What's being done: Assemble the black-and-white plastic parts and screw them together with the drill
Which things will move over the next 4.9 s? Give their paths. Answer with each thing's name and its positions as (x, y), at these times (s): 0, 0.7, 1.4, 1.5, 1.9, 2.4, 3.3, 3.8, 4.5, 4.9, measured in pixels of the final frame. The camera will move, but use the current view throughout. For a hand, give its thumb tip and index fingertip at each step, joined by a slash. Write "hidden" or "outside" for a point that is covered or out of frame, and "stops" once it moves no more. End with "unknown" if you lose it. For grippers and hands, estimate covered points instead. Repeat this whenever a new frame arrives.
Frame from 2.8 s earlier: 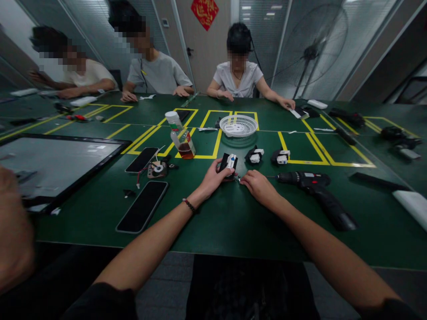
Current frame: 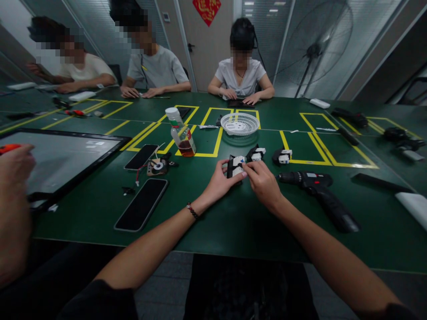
black-and-white plastic assembly with blue mark: (236, 166) (236, 167) (234, 169) (234, 169) (235, 169) (236, 169) (237, 170) (238, 170) (227, 162) (229, 163)
left hand: (244, 175)/(232, 161) (239, 167)/(236, 160) (236, 168)/(235, 163) (237, 169)/(234, 163) (238, 172)/(233, 161) (240, 175)/(234, 162) (241, 177)/(239, 163) (240, 177)/(239, 163) (230, 163)/(229, 157) (231, 164)/(230, 157)
right hand: (249, 174)/(240, 164) (248, 178)/(237, 166) (250, 171)/(245, 165) (247, 173)/(244, 168) (245, 175)/(242, 173) (244, 176)/(246, 173) (246, 177)/(247, 175) (245, 177)/(247, 175) (242, 180)/(239, 174) (240, 182)/(236, 183)

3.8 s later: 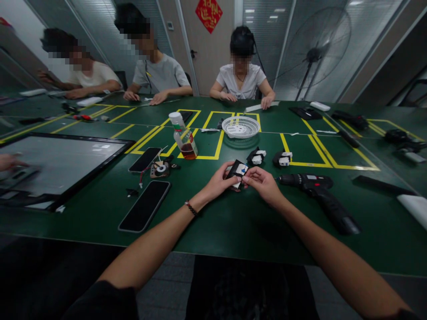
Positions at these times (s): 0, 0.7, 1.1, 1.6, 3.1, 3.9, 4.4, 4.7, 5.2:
black-and-white plastic assembly with blue mark: (238, 172) (228, 165) (230, 166) (233, 169) (238, 175) (238, 175) (243, 174) (239, 174) (239, 176)
left hand: (240, 179)/(239, 166) (230, 165)/(230, 159) (232, 166)/(231, 159) (236, 171)/(232, 162) (244, 182)/(241, 169) (244, 182)/(239, 167) (246, 181)/(243, 168) (242, 174)/(241, 167) (240, 174)/(240, 167)
right hand: (245, 179)/(247, 177) (243, 182)/(239, 176) (241, 184)/(236, 185) (247, 177)/(243, 179) (250, 176)/(242, 176) (246, 178)/(243, 178) (246, 176)/(252, 168) (250, 170)/(251, 165) (246, 176)/(243, 169)

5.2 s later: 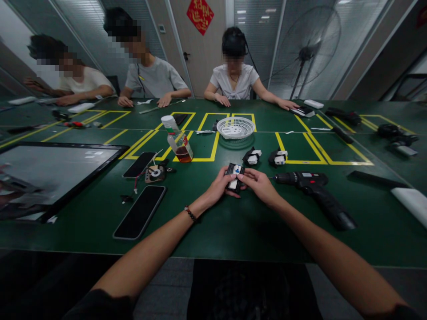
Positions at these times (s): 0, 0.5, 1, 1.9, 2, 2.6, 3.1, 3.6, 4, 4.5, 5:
black-and-white plastic assembly with blue mark: (234, 177) (235, 176) (233, 176) (238, 176) (238, 178) (240, 177) (239, 177) (231, 165) (233, 155) (249, 156) (249, 156)
left hand: (235, 175)/(235, 169) (233, 172)/(235, 169) (235, 173)/(236, 169) (234, 175)/(239, 170) (235, 176)/(239, 170) (238, 177)/(240, 170) (236, 175)/(235, 167) (233, 164)/(227, 158) (237, 158)/(224, 154) (249, 152)/(245, 137) (298, 158)/(284, 155)
right hand: (240, 177)/(238, 170) (240, 177)/(237, 170) (240, 178)/(239, 172) (242, 176)/(242, 173) (241, 176)/(243, 173) (242, 177)/(244, 173) (243, 174)/(242, 174) (243, 188)/(240, 182) (245, 189)/(243, 184) (268, 175)/(264, 171) (322, 198)/(332, 194)

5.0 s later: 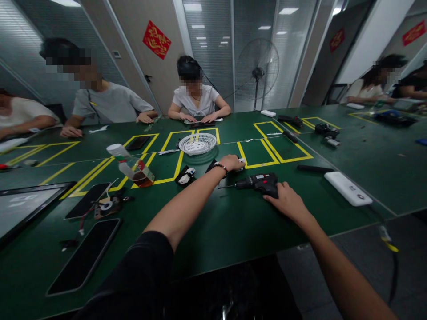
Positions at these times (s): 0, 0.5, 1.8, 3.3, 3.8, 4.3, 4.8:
black-and-white plastic assembly: (240, 164) (231, 164) (182, 183) stops
black cordless drill: (266, 185) (266, 186) (242, 177) (243, 182) stops
left hand: (247, 165)/(238, 164) (234, 163)/(232, 167) (175, 186)/(170, 177) (177, 189)/(163, 178) stops
right hand: (266, 195)/(275, 190) (266, 195)/(273, 189) (233, 184)/(228, 186) (231, 192)/(227, 190) stops

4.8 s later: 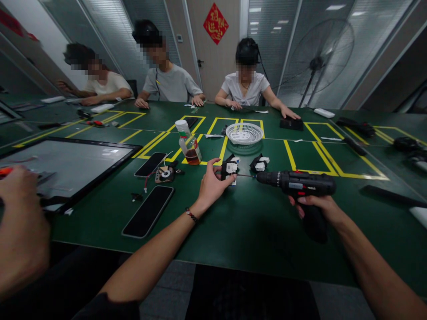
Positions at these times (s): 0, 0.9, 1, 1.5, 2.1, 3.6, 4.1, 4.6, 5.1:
right hand: (300, 200)/(292, 194) (301, 200)/(291, 187) (302, 199)/(292, 184) (304, 199)/(291, 182) (301, 201)/(290, 189) (300, 198)/(290, 182) (299, 199)/(289, 183) (299, 200)/(289, 187) (299, 200)/(289, 187)

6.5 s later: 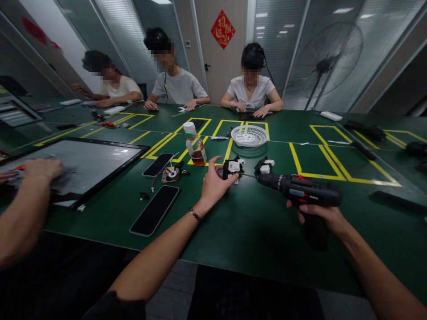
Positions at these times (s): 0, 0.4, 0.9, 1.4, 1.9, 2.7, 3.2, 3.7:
right hand: (302, 207)/(293, 192) (301, 208)/(292, 190) (300, 210)/(291, 189) (298, 210)/(291, 182) (300, 208)/(291, 192) (300, 208)/(291, 190) (300, 207)/(292, 188) (302, 208)/(294, 195)

